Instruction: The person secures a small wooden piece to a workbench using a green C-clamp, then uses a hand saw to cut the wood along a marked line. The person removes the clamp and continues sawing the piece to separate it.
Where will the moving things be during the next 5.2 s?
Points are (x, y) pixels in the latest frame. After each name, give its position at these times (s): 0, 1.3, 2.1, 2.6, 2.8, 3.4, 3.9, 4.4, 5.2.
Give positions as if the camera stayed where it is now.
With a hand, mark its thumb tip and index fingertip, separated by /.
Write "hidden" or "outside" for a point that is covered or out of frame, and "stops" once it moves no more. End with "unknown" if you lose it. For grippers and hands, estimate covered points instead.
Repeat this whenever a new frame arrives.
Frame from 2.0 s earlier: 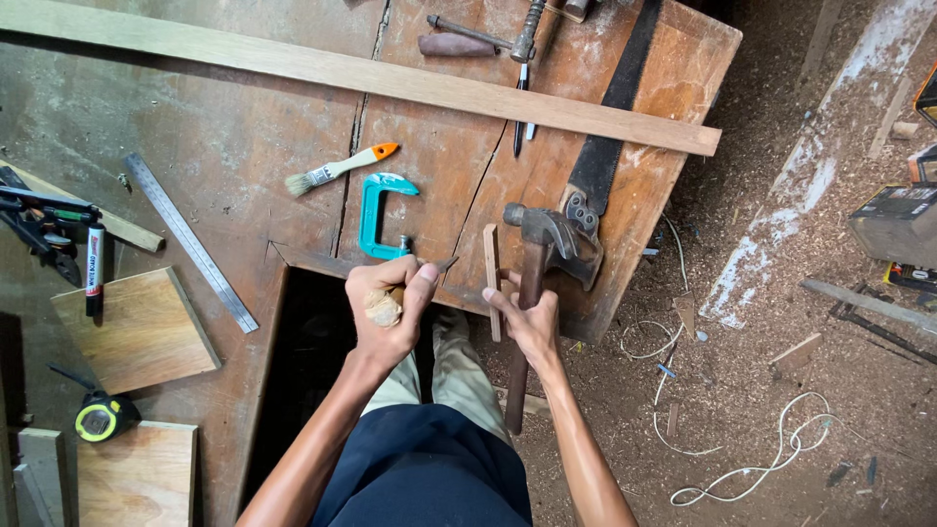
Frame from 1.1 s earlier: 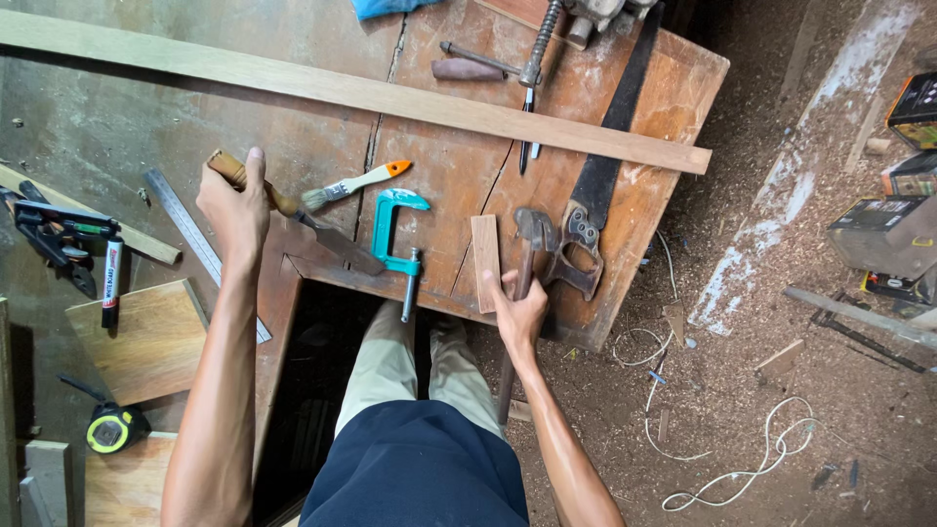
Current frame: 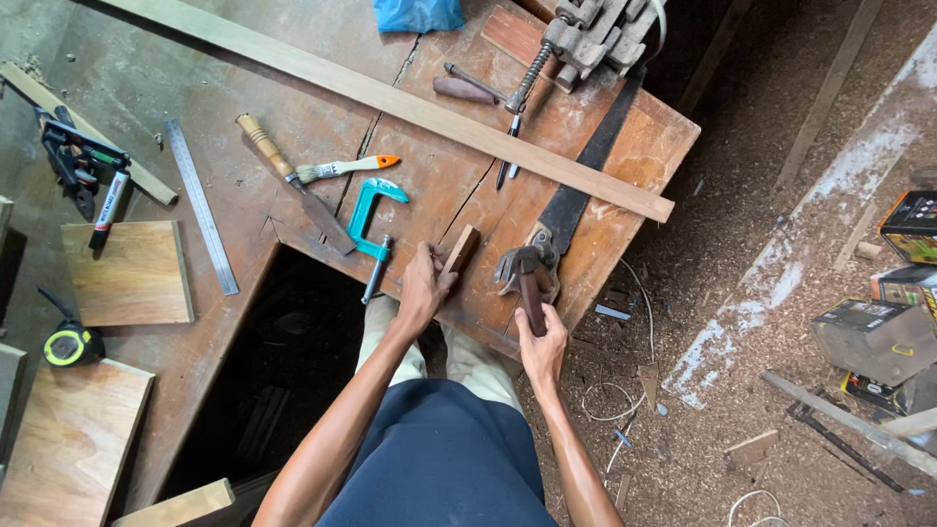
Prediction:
small wooden piece: (460, 255) (447, 245) (462, 249) (536, 286) (563, 308) (628, 286) (631, 287) (632, 280) (639, 279)
claw hammer: (531, 300) (427, 209) stops
hand saw: (574, 198) (549, 184) (552, 250) (637, 342) (645, 374) (670, 339) (675, 321) (664, 313) (673, 309)
left hand: (450, 273)/(436, 257) (439, 261)/(428, 253) (456, 264)/(438, 256) (522, 298)/(510, 281) (550, 313)/(548, 284) (635, 257)/(644, 225) (639, 246)/(644, 213) (633, 244)/(640, 213) (628, 243)/(639, 214)
right hand: (517, 310)/(525, 310) (497, 275)/(511, 248) (556, 316)/(548, 324) (612, 429)/(588, 438) (610, 438)/(594, 434) (625, 391)/(608, 397) (638, 373)/(616, 390) (620, 363)/(599, 373) (627, 343)/(603, 356)

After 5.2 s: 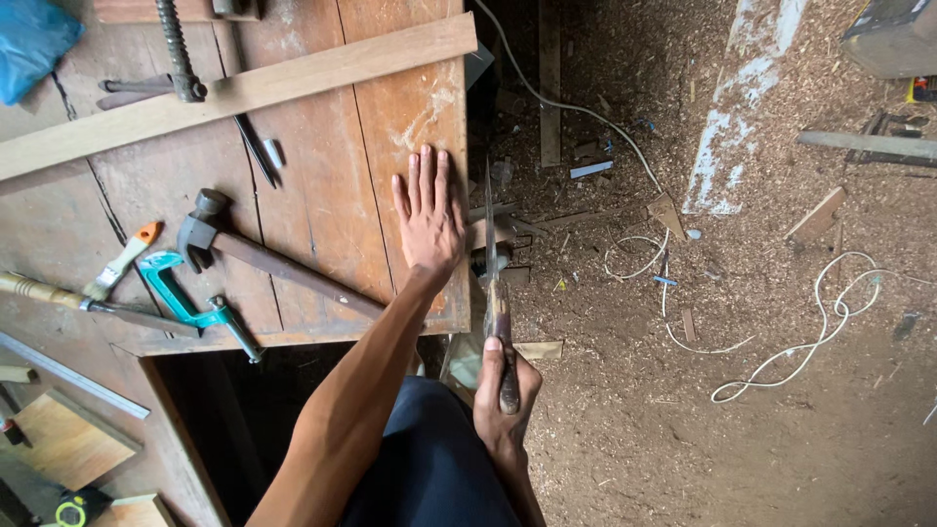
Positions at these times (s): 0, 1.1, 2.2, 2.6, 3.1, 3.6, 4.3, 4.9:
hand saw: (496, 293) (499, 286) (501, 289) (494, 289) (499, 287) (500, 292) (497, 284) (496, 236)
left hand: (449, 193)/(434, 151) (478, 262)/(466, 183) (469, 253)/(454, 224) (471, 253)/(453, 221) (469, 252)/(453, 222) (469, 250)/(455, 221) stops
right hand: (490, 344)/(478, 374) (506, 346)/(494, 378) (502, 363)/(493, 400) (498, 365)/(488, 399) (501, 366)/(491, 401) (505, 371)/(498, 408) (501, 371)/(490, 403) (495, 282)/(487, 314)

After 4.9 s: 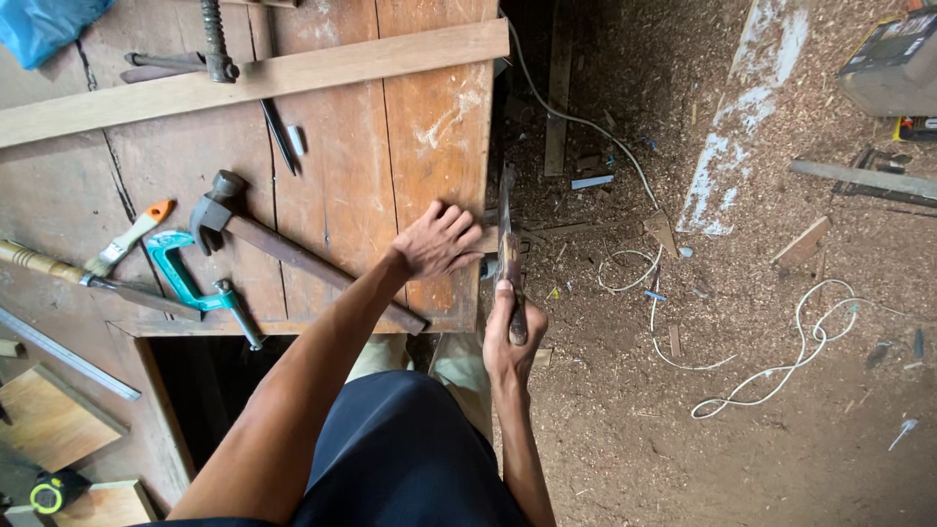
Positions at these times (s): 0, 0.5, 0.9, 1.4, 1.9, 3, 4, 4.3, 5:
hand saw: (508, 249) (515, 241) (508, 223) (502, 237) (512, 299) (507, 215) (513, 268) (526, 289) (513, 312)
right hand: (504, 294)/(494, 324) (515, 285)/(505, 324) (515, 256)/(506, 290) (511, 274)/(499, 308) (529, 362)/(511, 393) (512, 242)/(500, 275) (528, 319)/(518, 356) (546, 345)/(529, 356) (542, 369)/(531, 428)

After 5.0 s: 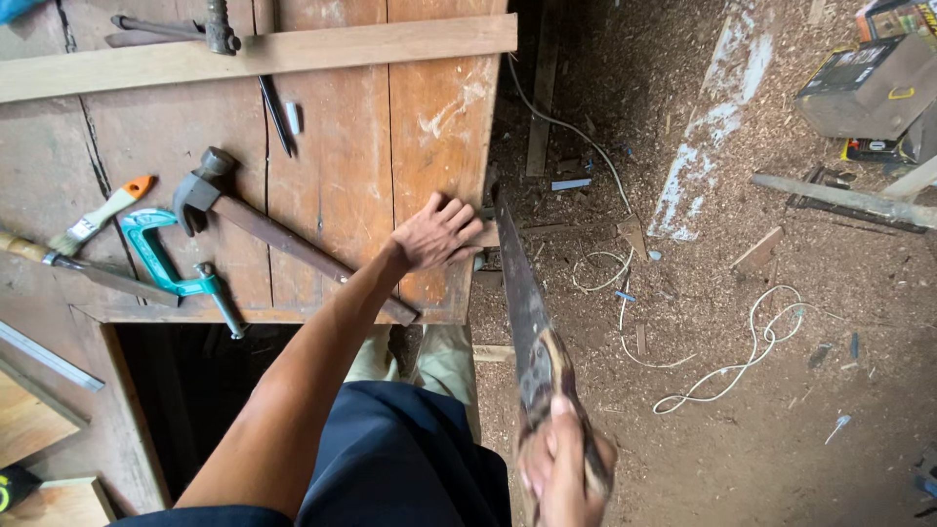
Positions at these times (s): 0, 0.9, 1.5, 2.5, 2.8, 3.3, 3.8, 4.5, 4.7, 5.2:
hand saw: (533, 329) (585, 354) (528, 341) (527, 331) (506, 205) (505, 243) (504, 271) (501, 216) (502, 198) (524, 317)
right hand: (561, 387)/(549, 444) (602, 448)/(592, 497) (555, 421)/(545, 469) (543, 410)/(537, 459) (511, 238)/(494, 272) (511, 288)/(500, 323) (505, 330)/(492, 366) (506, 242)/(494, 274) (507, 223)/(494, 256) (549, 408)/(536, 443)

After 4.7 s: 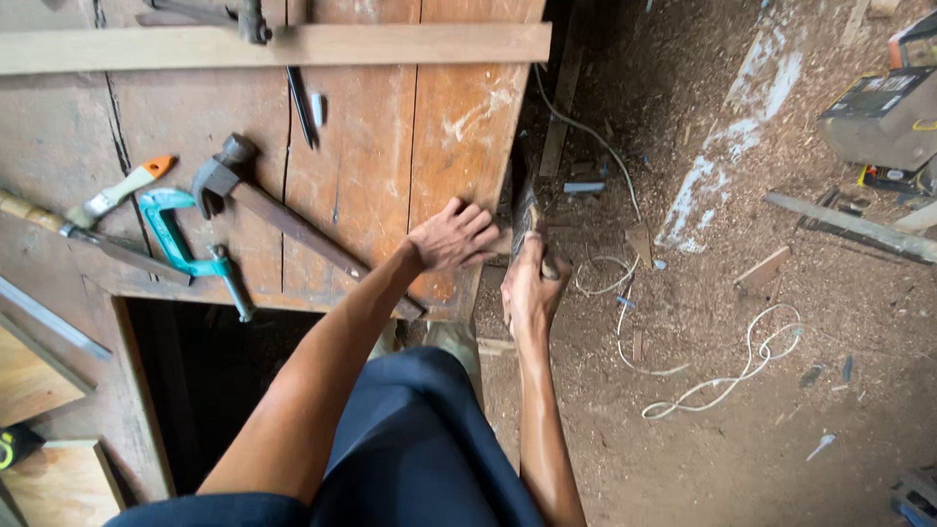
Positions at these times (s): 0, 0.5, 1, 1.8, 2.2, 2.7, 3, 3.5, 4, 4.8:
small wooden piece: (499, 242) (500, 238) (502, 240) (498, 228) (498, 240) (492, 245) (490, 241) (487, 236) (469, 248) (473, 223)
hand saw: (527, 212) (545, 332) (527, 230) (525, 222) (545, 306) (515, 230) (512, 224) (515, 238) (514, 257) (545, 240)
left hand: (490, 257)/(484, 229) (489, 254)/(482, 226) (491, 255)/(485, 227) (487, 252)/(479, 225) (486, 253)/(479, 223) (481, 255)/(477, 227) (482, 254)/(474, 229) (477, 245)/(473, 218) (457, 252)/(459, 219) (458, 231)/(471, 199)
right hand: (530, 237)/(516, 268) (566, 424)/(551, 458) (544, 259)/(535, 286) (537, 264)/(528, 294) (558, 344)/(540, 357) (526, 256)/(514, 287) (522, 255)/(513, 287) (522, 280)/(511, 311) (544, 278)/(531, 305) (573, 263)/(565, 289)

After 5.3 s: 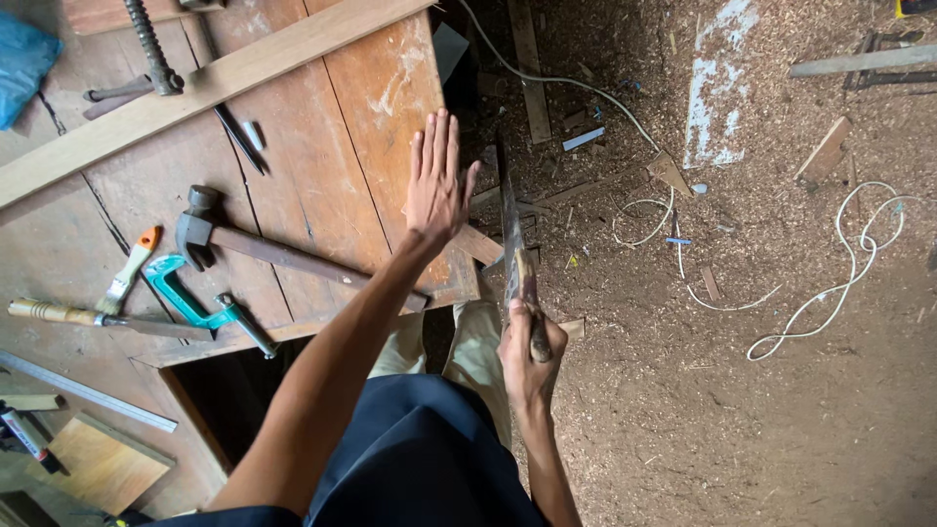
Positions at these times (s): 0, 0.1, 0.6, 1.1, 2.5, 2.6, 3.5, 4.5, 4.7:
small wooden piece: (476, 244) (478, 234) (480, 227) (479, 224) (473, 225) (472, 224) (465, 228) (463, 226) (468, 219)
hand saw: (514, 249) (507, 241) (502, 237) (503, 246) (500, 245) (499, 240) (493, 196) (490, 219) (513, 273)
left hand: (476, 159)/(447, 114) (473, 156)/(450, 112) (483, 160)/(473, 120) (469, 157)/(463, 140) (464, 165)/(454, 148) (463, 164)/(454, 146) (463, 168)/(454, 144) (461, 161)/(453, 139) (463, 155)/(453, 135)
right hand: (516, 304)/(506, 332) (508, 299)/(500, 329) (498, 291)/(489, 325) (502, 310)/(490, 346) (495, 302)/(482, 335) (495, 301)/(482, 332) (484, 224)/(474, 255) (480, 265)/(470, 299) (524, 335)/(507, 374)

